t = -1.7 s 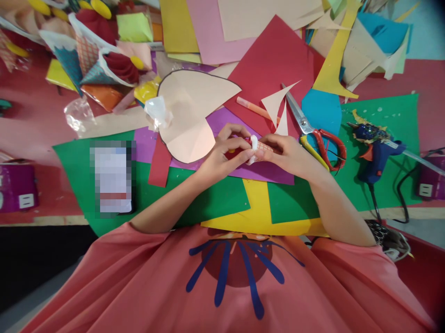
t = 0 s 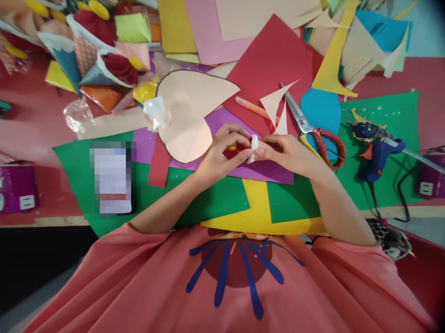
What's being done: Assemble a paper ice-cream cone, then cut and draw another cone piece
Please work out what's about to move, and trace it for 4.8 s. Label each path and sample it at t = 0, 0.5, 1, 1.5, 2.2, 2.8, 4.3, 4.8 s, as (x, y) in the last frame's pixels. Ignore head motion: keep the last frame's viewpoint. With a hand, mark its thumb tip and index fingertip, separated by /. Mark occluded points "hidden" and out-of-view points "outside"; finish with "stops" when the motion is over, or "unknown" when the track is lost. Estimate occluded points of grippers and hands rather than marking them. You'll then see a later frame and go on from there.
left hand: (255, 149)/(249, 150) (255, 150)/(250, 150) (253, 148)/(249, 150) (252, 147)/(248, 148) (249, 143)/(247, 143) (249, 144)/(251, 149) (252, 146)/(250, 150) (240, 134)/(238, 133)
right hand: (251, 152)/(259, 158) (250, 154)/(263, 157) (250, 152)/(262, 157) (251, 150)/(256, 151) (252, 153)/(253, 149) (253, 149)/(261, 158) (253, 149)/(257, 155) (258, 140)/(251, 139)

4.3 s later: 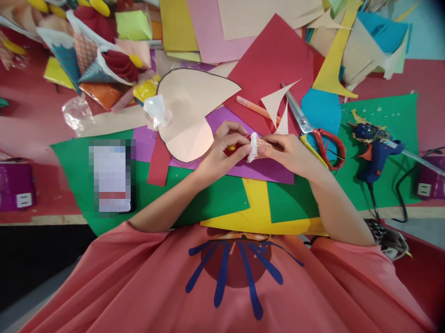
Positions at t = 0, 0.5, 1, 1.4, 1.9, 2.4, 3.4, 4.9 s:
left hand: (252, 146)/(250, 150) (241, 133)/(239, 132) (246, 143)/(249, 145) (253, 150)/(255, 150) (254, 150)/(255, 152) (254, 149)/(254, 151) (255, 153)/(255, 149) (251, 147)/(253, 148)
right hand: (253, 148)/(257, 155) (259, 139)/(252, 139) (257, 148)/(253, 143) (250, 153)/(257, 147) (250, 153)/(259, 147) (251, 152)/(258, 147) (254, 146)/(259, 144) (257, 146)/(257, 148)

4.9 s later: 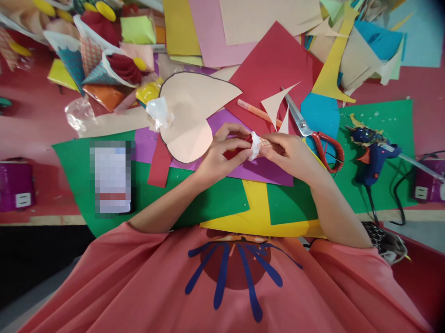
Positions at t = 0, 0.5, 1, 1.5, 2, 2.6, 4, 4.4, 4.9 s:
paper ice-cream cone with red swirl, white rim and yellow top: (254, 146) (255, 148) (255, 148) (255, 148) (252, 143) (245, 146) (263, 144) stops
left hand: (252, 150)/(253, 150) (253, 154)/(254, 153) (255, 158)/(255, 156) (253, 157)/(255, 155) (247, 151)/(247, 134) (245, 148)/(247, 131) (259, 152)/(266, 148) (266, 155)/(249, 145) (264, 157)/(248, 143)
right hand: (257, 148)/(257, 150) (257, 148)/(252, 145) (257, 151)/(255, 145) (260, 150)/(254, 146) (255, 145)/(258, 148) (253, 155)/(256, 144) (298, 115)/(290, 137) (263, 151)/(261, 120) (264, 150)/(253, 129)

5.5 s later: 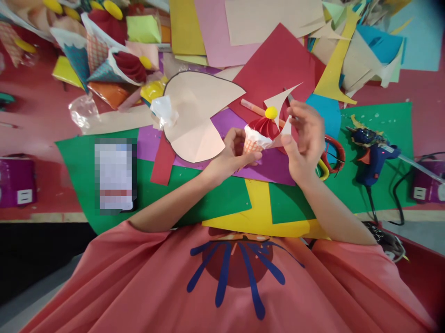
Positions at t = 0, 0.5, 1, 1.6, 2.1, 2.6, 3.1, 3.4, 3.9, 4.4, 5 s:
left hand: (267, 153)/(251, 140) (267, 161)/(245, 140) (268, 159)/(245, 142) (262, 144)/(249, 137) (260, 147)/(245, 134) (261, 149)/(246, 134) (259, 151)/(246, 135) (263, 148)/(254, 136) (262, 151)/(254, 131) (264, 153)/(253, 131) (262, 157)/(251, 131)
right hand: (282, 139)/(285, 111) (268, 145)/(266, 146) (274, 141)/(266, 146) (279, 139)/(275, 137) (271, 145)/(266, 143) (273, 140)/(268, 145) (274, 140)/(269, 146) (273, 143)/(268, 146) (270, 148)/(264, 149) (269, 146)/(266, 151) (270, 146)/(267, 151)

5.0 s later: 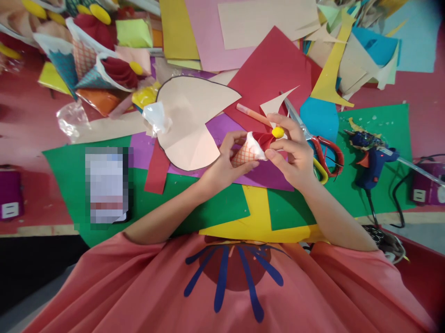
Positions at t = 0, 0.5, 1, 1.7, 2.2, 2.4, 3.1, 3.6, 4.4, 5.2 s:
paper ice-cream cone with red swirl, white rim and yellow top: (255, 148) (255, 148) (255, 145) (255, 144) (255, 142) (254, 142) (255, 143) (259, 142) (270, 133) (277, 123)
beige paper circle with black outline and wedge cut out: (189, 118) (189, 118) (189, 118) (189, 118) (189, 118) (189, 118) (189, 118) (189, 118) (189, 118) (226, 121)
left hand: (259, 163)/(248, 136) (257, 164)/(247, 138) (255, 160)/(244, 134) (254, 157)/(247, 134) (252, 157)/(244, 133) (252, 157)/(244, 132) (247, 157)/(248, 136) (249, 158)/(248, 137) (259, 161)/(259, 128) (238, 168)/(247, 148)
right hand: (267, 152)/(265, 157) (265, 151)/(267, 160) (271, 148)/(271, 150) (266, 151)/(265, 153) (269, 149)/(264, 147) (267, 150)/(262, 149) (267, 151)/(265, 145) (270, 148)/(266, 143) (263, 153)/(264, 131) (271, 140)/(272, 127)

